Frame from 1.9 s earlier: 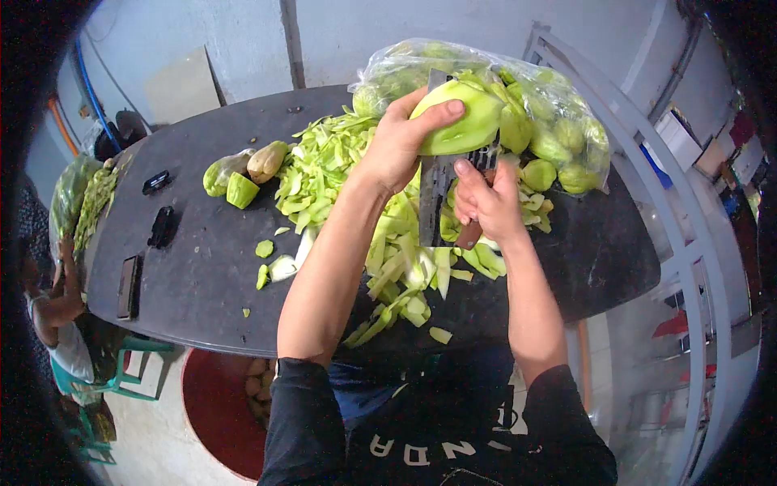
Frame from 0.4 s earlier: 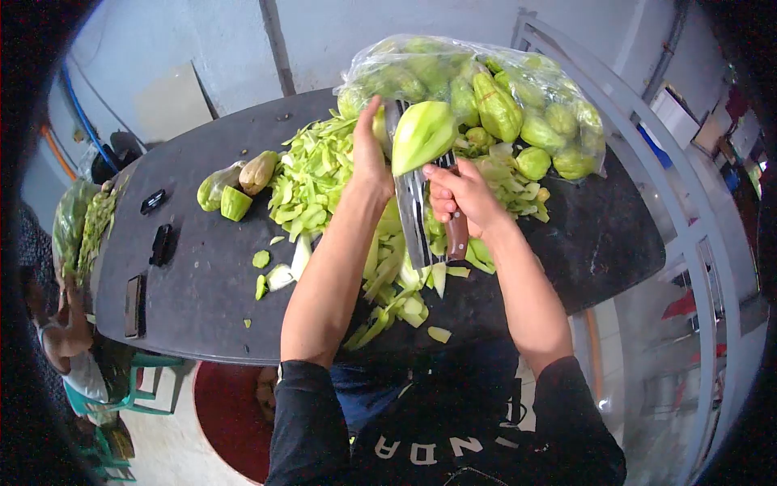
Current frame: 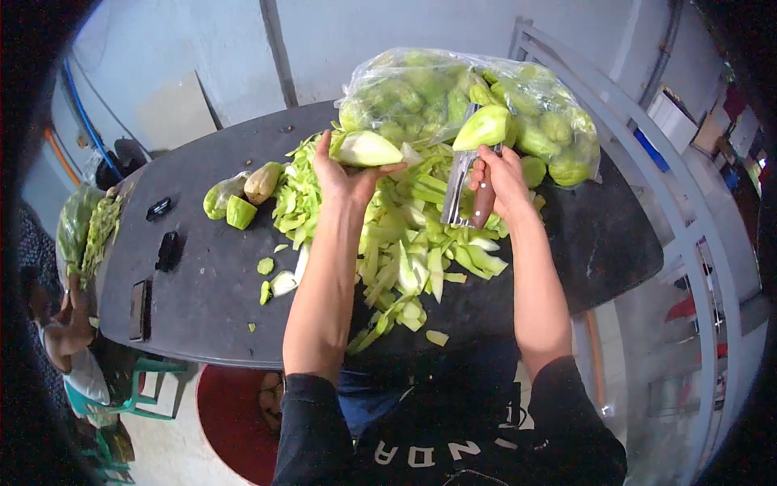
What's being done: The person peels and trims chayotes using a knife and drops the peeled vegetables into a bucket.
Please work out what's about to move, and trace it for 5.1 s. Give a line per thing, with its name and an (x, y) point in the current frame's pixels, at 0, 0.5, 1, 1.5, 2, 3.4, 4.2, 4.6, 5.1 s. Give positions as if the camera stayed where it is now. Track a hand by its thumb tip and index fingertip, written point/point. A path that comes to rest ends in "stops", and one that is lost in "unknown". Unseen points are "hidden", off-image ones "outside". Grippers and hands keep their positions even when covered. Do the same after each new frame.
cleaver with wooden handle: (469, 176) (501, 134) (443, 159) (417, 187) (409, 193) (419, 184) (431, 158) (334, 221) (342, 205)
peeled chayote half: (367, 149) (347, 162) (334, 161) (350, 151) (335, 156) (373, 171) (336, 165) (297, 171) (324, 168)
peeled chayote half: (482, 129) (460, 177) stops
left hand: (329, 131)/(361, 131) (307, 166)/(331, 154) (303, 168)/(319, 148) (315, 153)/(351, 132) (301, 148)/(332, 131) (334, 150)/(373, 140) (292, 157)/(333, 133) (257, 185)/(279, 147) (280, 177)/(306, 143)
right hand: (479, 145)/(483, 151) (499, 140)/(506, 151) (464, 163)/(465, 180) (433, 183)/(436, 198) (425, 190)/(431, 206) (429, 185)/(438, 201) (439, 181)/(444, 179) (372, 249)/(374, 243) (376, 234)/(379, 226)

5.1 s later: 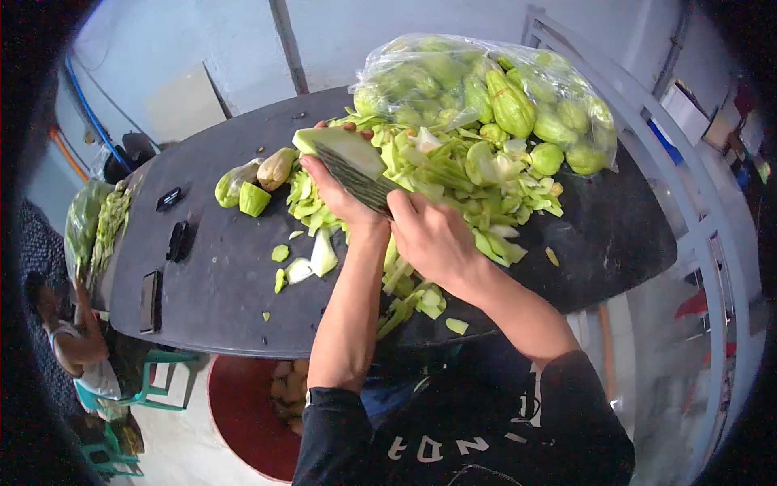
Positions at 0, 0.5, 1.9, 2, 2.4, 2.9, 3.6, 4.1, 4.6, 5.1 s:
cleaver with wooden handle: (362, 188) (385, 167) (443, 172) (445, 171) (445, 158) (444, 157) (476, 136) (458, 145) stops
peeled chayote half: (342, 151) (345, 146) (381, 155) (383, 154) (406, 164) (404, 163) (366, 154) (399, 146) (379, 142) (374, 142)
white chayote core wedge: hidden hidden hidden hidden hidden (424, 166) (451, 142) (432, 140) (411, 130) hidden
left hand: (297, 160)/(323, 126) (310, 139)/(343, 117) (342, 130)/(379, 123) (345, 129)/(380, 122) (370, 135)/(408, 135) (381, 133)/(413, 136) (320, 135)/(371, 119) (443, 166)/(399, 123) (409, 152)/(370, 124) (399, 132)/(391, 128)
right hand: (397, 219)/(401, 210) (406, 191)/(406, 179) (451, 179)/(468, 188) (451, 179)/(468, 187) (448, 171)/(461, 185) (432, 184)/(445, 187) (452, 172)/(461, 180) (450, 183)/(457, 174) (452, 181)/(459, 175) (459, 183)/(464, 169)

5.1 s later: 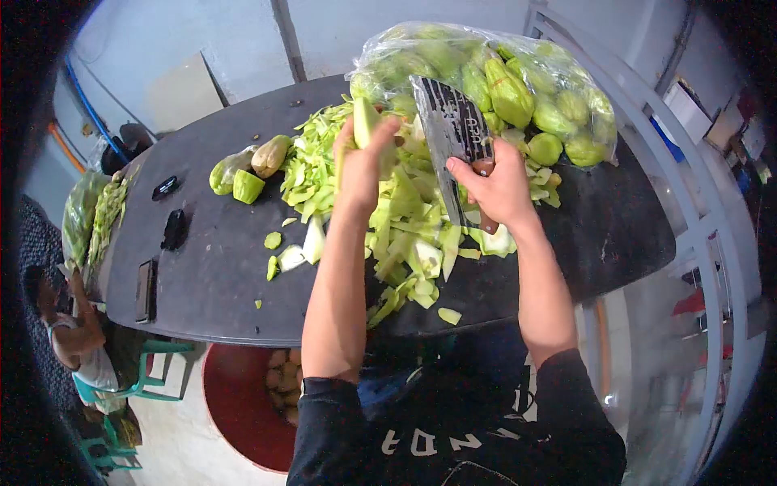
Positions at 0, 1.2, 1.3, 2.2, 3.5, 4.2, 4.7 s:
cleaver with wooden handle: (453, 136) (490, 120) (495, 120) (573, 123) (572, 117) (575, 117) (514, 126)
peeled chayote half: (367, 128) (212, 268) (188, 327) hidden hidden hidden hidden
peeled chayote half: hidden hidden hidden (482, 151) (482, 151) (471, 131) (421, 110)
left hand: (392, 117)/(384, 113) (173, 260)/(180, 225) (157, 327)/(161, 293) (169, 364)/(164, 324) (389, 138)/(365, 89) (498, 175)/(487, 140) (414, 81)/(427, 87)
right hand: (454, 169)/(459, 156) (493, 142)/(496, 136) (495, 140)/(500, 139) (566, 126)/(568, 137) (562, 129)/(565, 138) (564, 130)/(568, 131) (520, 136)/(524, 143)

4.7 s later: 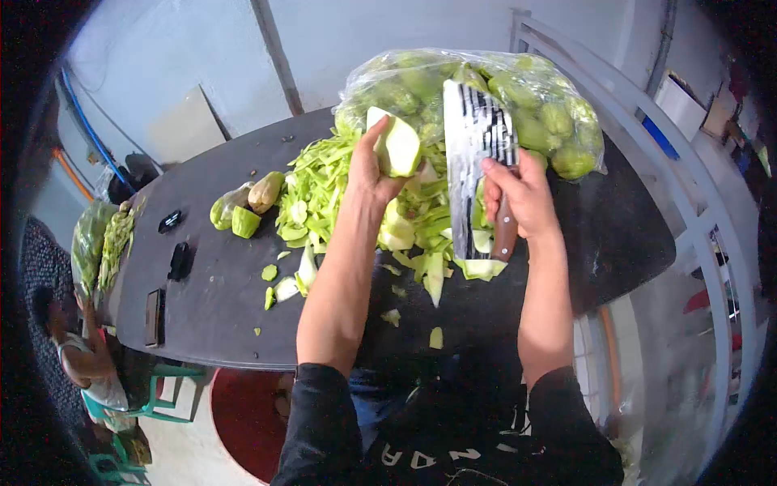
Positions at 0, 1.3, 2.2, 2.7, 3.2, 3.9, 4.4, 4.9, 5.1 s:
cleaver with wooden handle: (480, 152) (428, 147) (444, 139) (437, 138) (369, 163) (374, 163) (382, 155) (388, 148) (390, 145)
peeled chayote half: (395, 143) (362, 118) (406, 138) (399, 138) (341, 127) (355, 130) (367, 126) (379, 126) (383, 126)
left hand: (384, 117)/(400, 120) (330, 86)/(366, 86) (377, 103)/(415, 104) (373, 104)/(408, 103) (301, 123)/(327, 103) (317, 127)/(337, 103) (337, 121)/(356, 99) (350, 122)/(367, 102) (361, 120)/(371, 98)
right hand: (486, 161)/(491, 168) (435, 153)/(448, 168) (443, 146)/(455, 161) (438, 145)/(451, 162) (402, 199)/(405, 194) (401, 202)/(404, 189) (402, 197)/(408, 186) (407, 197)/(413, 181) (410, 190)/(415, 174)

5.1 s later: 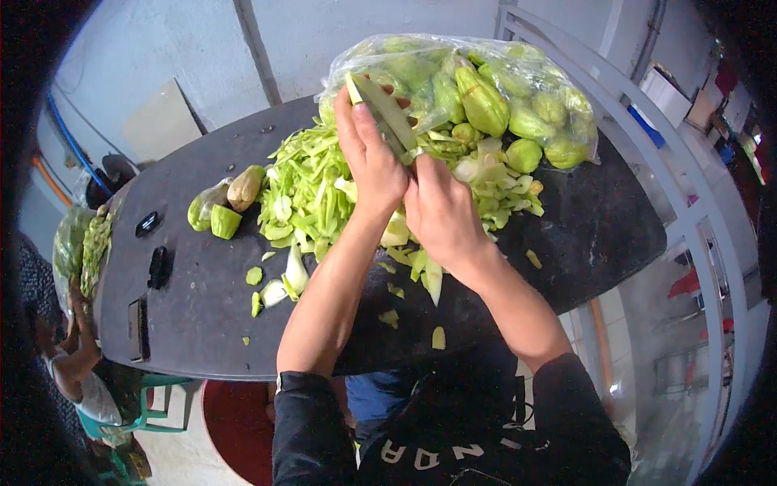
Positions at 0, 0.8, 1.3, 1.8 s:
cleaver with wooden handle: (388, 134) (440, 128) (433, 112) (434, 111)
left hand: (359, 105)/(367, 81) (384, 106)/(377, 80) (364, 99)/(378, 86) (403, 126)/(385, 95)
right hand: (411, 183)/(416, 166) (449, 157)/(449, 139) (451, 143)/(464, 145) (454, 146)/(466, 146)

